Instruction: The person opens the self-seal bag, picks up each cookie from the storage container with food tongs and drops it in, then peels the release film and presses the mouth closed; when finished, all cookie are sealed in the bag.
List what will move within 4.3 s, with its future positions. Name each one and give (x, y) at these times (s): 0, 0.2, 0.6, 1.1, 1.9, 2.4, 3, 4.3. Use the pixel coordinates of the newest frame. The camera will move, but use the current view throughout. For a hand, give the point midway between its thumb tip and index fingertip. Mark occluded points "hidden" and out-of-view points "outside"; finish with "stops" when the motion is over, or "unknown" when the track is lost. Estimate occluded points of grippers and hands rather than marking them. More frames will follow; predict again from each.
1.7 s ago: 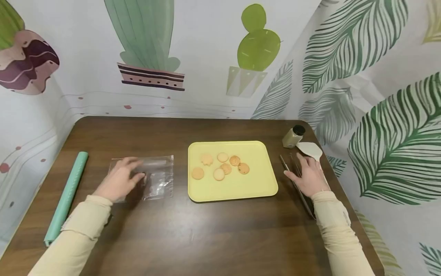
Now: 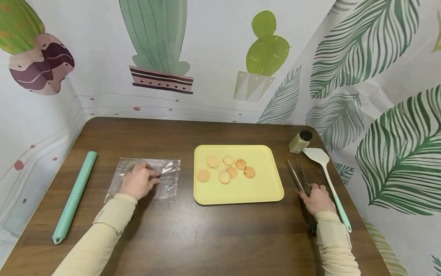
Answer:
clear plastic self-seal bag: (147, 179) (147, 179) (147, 178) (150, 175) (154, 173) (155, 171) (157, 171) hidden
metal food tongs: (307, 193) (307, 193) (308, 190) (301, 184) (263, 183) (249, 183) (245, 182) (240, 181)
left hand: (159, 179) (159, 178) (159, 176) (159, 170) (159, 166) stops
right hand: (308, 189) (309, 189) (311, 188) (302, 180) (260, 178) (248, 178) (243, 178) (239, 177)

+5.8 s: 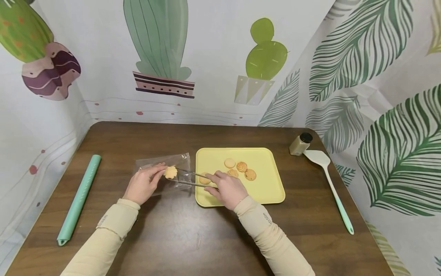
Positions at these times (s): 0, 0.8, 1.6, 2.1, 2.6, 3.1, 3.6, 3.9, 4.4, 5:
metal food tongs: (206, 182) (199, 182) (199, 184) (204, 185) (237, 190) (264, 183) (243, 190) stops
flower-shaped cookie: (170, 172) (163, 175) (163, 178) stops
right hand: (205, 182) (196, 183) (195, 185) (201, 185) (235, 188) (260, 180) (242, 188) (239, 191) stops

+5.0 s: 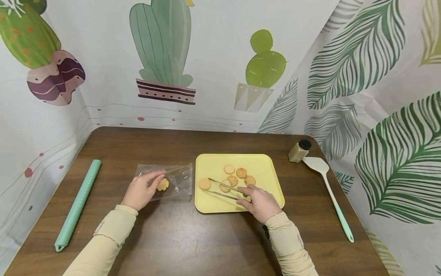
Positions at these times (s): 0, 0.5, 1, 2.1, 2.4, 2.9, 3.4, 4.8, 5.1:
metal food tongs: (240, 197) (238, 191) (226, 190) (209, 191) (205, 191) (202, 191) (205, 193) (259, 190) (258, 191)
round golden cookie: (205, 184) (203, 174) (189, 175) (173, 183) (170, 185) stops
right hand: (237, 196) (237, 189) (224, 189) (207, 191) (205, 192) (201, 192) (204, 193) (256, 186) (256, 186)

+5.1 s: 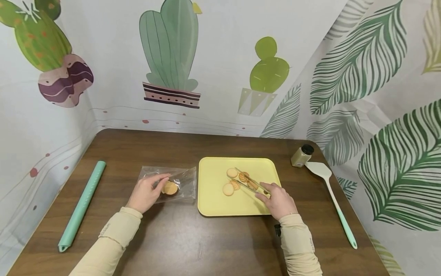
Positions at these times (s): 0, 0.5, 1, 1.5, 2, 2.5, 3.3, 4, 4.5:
metal food tongs: (261, 194) (261, 193) (260, 193) (259, 192) (260, 192) (259, 190) (244, 190) (216, 195) (206, 195)
round pale cookie: (232, 172) (232, 172) (232, 172) (232, 173) (232, 172) (230, 169) (211, 170) (180, 184) (171, 187)
right hand: (259, 189) (258, 189) (258, 189) (257, 188) (257, 187) (256, 185) (241, 188) (212, 195) (203, 195)

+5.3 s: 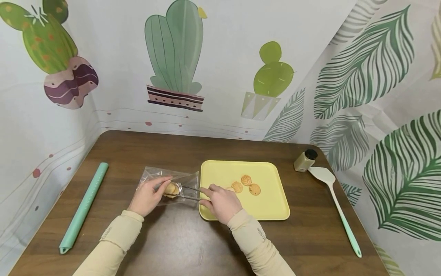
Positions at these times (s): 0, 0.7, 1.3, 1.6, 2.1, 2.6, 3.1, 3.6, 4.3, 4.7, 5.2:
metal food tongs: (205, 197) (223, 204) (258, 207) (263, 214) (263, 216) (263, 217) (263, 216) (264, 214) (263, 217) stops
right hand: (199, 197) (221, 204) (255, 204) (259, 211) (259, 214) (259, 215) (260, 214) (261, 213) (259, 215) stops

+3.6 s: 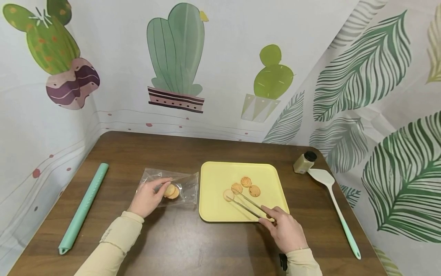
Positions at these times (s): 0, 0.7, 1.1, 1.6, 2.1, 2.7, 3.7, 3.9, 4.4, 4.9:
metal food tongs: (264, 215) (263, 218) (262, 217) (260, 218) (260, 217) (260, 216) (229, 205) (223, 204) (211, 203) (206, 201)
round pale cookie: (228, 195) (228, 195) (228, 195) (228, 195) (228, 195) (227, 195) (194, 186) (186, 188) (175, 190) (171, 190)
right hand: (261, 214) (259, 217) (258, 216) (257, 216) (257, 215) (256, 215) (227, 204) (219, 203) (207, 203) (201, 201)

